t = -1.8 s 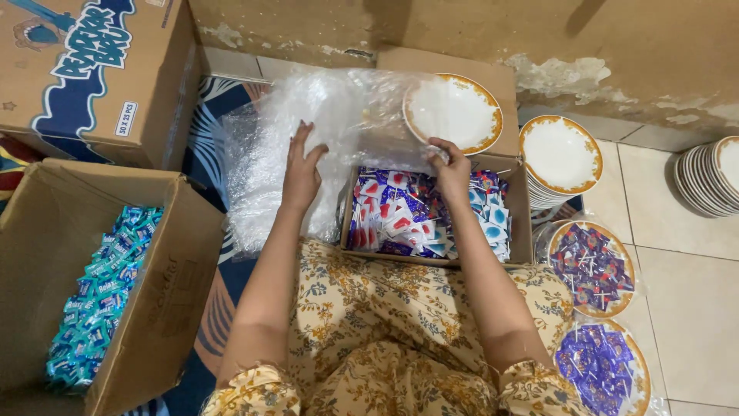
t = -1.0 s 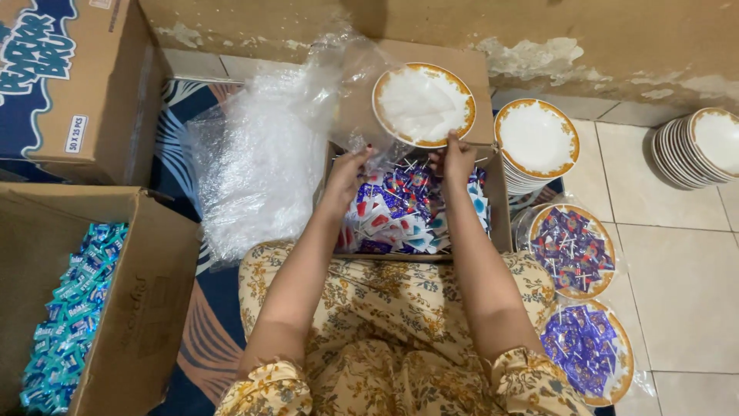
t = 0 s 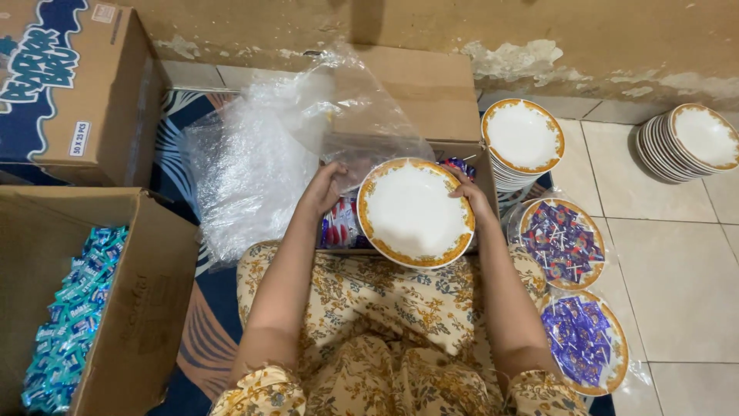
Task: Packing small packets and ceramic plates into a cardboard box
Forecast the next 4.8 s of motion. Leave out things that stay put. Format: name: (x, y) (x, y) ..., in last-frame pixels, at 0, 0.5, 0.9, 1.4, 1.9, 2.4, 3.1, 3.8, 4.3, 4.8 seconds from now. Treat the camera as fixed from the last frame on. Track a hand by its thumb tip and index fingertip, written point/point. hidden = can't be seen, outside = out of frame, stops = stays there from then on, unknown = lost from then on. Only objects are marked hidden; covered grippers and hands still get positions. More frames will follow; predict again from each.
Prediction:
white plate with orange rim: (416, 213) (423, 201) (426, 169) (405, 139) (413, 120) (403, 102) (393, 83) (410, 68) stops
clear plastic bag: (358, 121) (381, 123) (396, 120) (411, 116) (409, 107) (405, 103) (395, 105) (397, 111) (401, 105) (403, 107)
left hand: (345, 169)/(344, 169) (376, 177)/(376, 167) (387, 176)/(389, 172) (352, 149)/(355, 150) (358, 165)/(362, 164) (347, 151)/(358, 165) (357, 169)/(357, 173) (355, 164)/(353, 152) (351, 173)/(360, 161) (357, 125)/(358, 129)
right hand: (452, 194)/(441, 164) (460, 193)/(448, 185) (466, 184)/(479, 164) (427, 172)/(421, 175) (433, 153)/(430, 159) (427, 142)/(428, 144) (413, 125)/(414, 126) (427, 188)/(446, 182) (463, 152)/(466, 148) (438, 159)/(436, 163)

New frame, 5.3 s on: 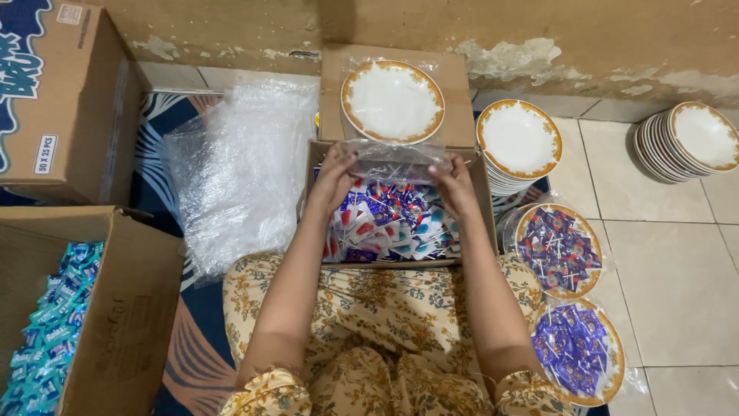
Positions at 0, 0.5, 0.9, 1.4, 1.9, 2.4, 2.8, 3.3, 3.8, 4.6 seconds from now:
left hand: (360, 154)/(351, 146) (347, 169)/(344, 154) (352, 163)/(353, 166) (373, 148)/(356, 139) (337, 157)/(334, 143) (338, 162)/(337, 146) (343, 180)/(348, 165) (343, 142)/(348, 147) (368, 152)/(354, 140) (351, 161)/(360, 152)
right hand: (427, 168)/(439, 157) (453, 160)/(460, 156) (442, 152)/(444, 159) (434, 153)/(443, 152) (422, 168)/(448, 148) (447, 172)/(455, 162) (450, 165)/(452, 157) (433, 150)/(427, 149) (424, 162)/(441, 153) (446, 160)/(440, 147)

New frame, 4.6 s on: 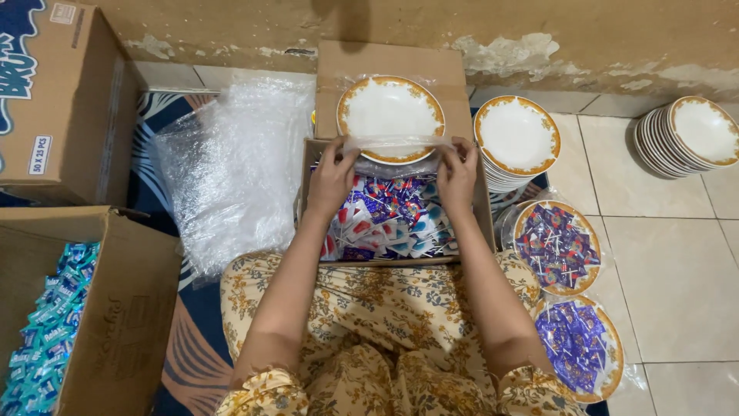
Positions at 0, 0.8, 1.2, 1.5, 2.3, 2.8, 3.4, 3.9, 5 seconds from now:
purple lollipop packet: hidden hidden hidden hidden hidden (370, 218) (393, 141) stops
left hand: (348, 162)/(357, 153) (344, 164)/(346, 139) (340, 153)/(338, 144) (349, 151)/(354, 142) (335, 208)/(338, 195) (341, 207)/(338, 194) (335, 197)/(334, 191) (345, 198)/(344, 195) (356, 214)/(363, 202)
right hand: (444, 160)/(437, 148) (446, 154)/(441, 147) (453, 151)/(453, 144) (432, 155)/(428, 150) (374, 237)/(358, 217) (376, 215)/(373, 209) (411, 177)/(414, 170) (379, 218)/(372, 215) (378, 213)/(373, 210)

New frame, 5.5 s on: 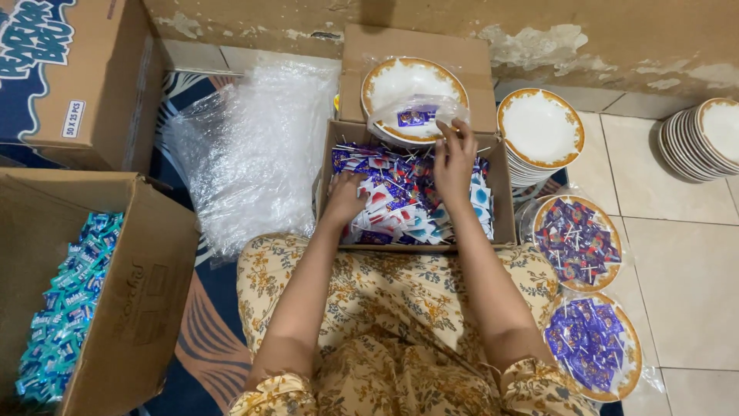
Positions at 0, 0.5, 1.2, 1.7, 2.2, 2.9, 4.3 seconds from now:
purple lollipop packet: hidden hidden (368, 169) (370, 171) (375, 172) (405, 114) (404, 85)
left hand: (366, 193)/(367, 180) (365, 184)/(366, 182) (369, 178)/(359, 165) (373, 176)/(368, 161) (379, 180)/(371, 157) (367, 187)/(366, 177) (370, 192)/(365, 181)
right hand: (440, 140)/(437, 125) (420, 177)/(417, 173) (385, 205)/(385, 188) (441, 153)/(440, 147) (390, 188)/(386, 174) (405, 122)/(414, 113) (443, 146)/(436, 123)

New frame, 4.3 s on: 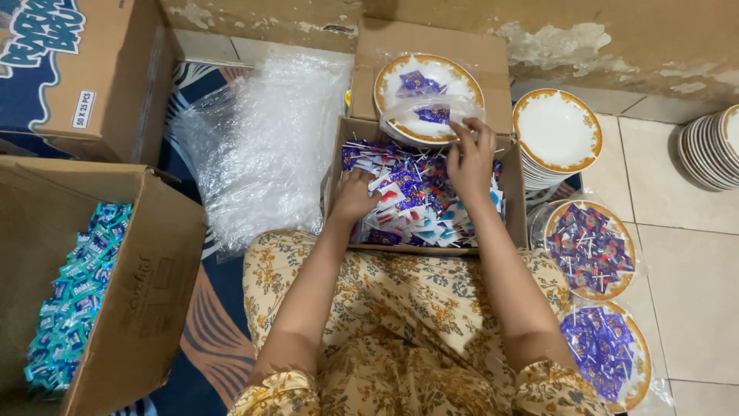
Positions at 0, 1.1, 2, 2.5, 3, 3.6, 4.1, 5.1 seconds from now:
left hand: (379, 192)/(374, 181) (369, 170)/(377, 166) (369, 180)/(370, 179) (359, 174)/(359, 160) (362, 173)/(362, 163) (366, 167)/(371, 159) (428, 141)/(428, 131) (393, 198)/(382, 179)
right hand: (456, 148)/(450, 125) (427, 163)/(429, 159) (402, 207)/(390, 192) (413, 176)/(411, 165) (406, 215)/(403, 204) (457, 149)/(463, 144) (448, 187)/(449, 184) (437, 205)/(420, 193)

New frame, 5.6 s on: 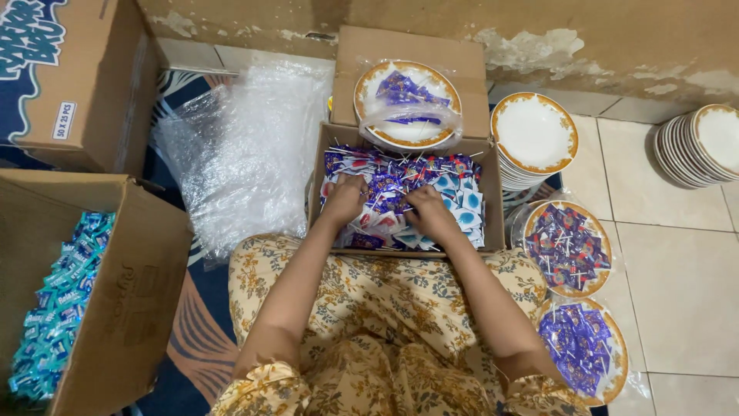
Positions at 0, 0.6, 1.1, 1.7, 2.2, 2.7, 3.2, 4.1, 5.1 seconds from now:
purple lollipop packet: hidden hidden (422, 153) (409, 121) (409, 121) hidden hidden hidden hidden
purple lollipop packet: hidden hidden (345, 167) (385, 152) (402, 124) (398, 117) hidden hidden hidden
left hand: (367, 198)/(364, 193) (356, 176)/(350, 168) (348, 172)/(338, 159) (373, 152)/(374, 142) (346, 173)/(348, 153) (353, 185)/(353, 166) (370, 184)/(374, 182) (352, 180)/(355, 169) (356, 182)/(356, 167)
right hand: (408, 215)/(407, 208) (398, 230)/(395, 207) (436, 164)/(427, 149) (443, 187)/(439, 172) (429, 182)/(422, 171) (387, 144)/(386, 129) (420, 188)/(417, 181) (425, 169)/(429, 156) (405, 141)/(403, 130)

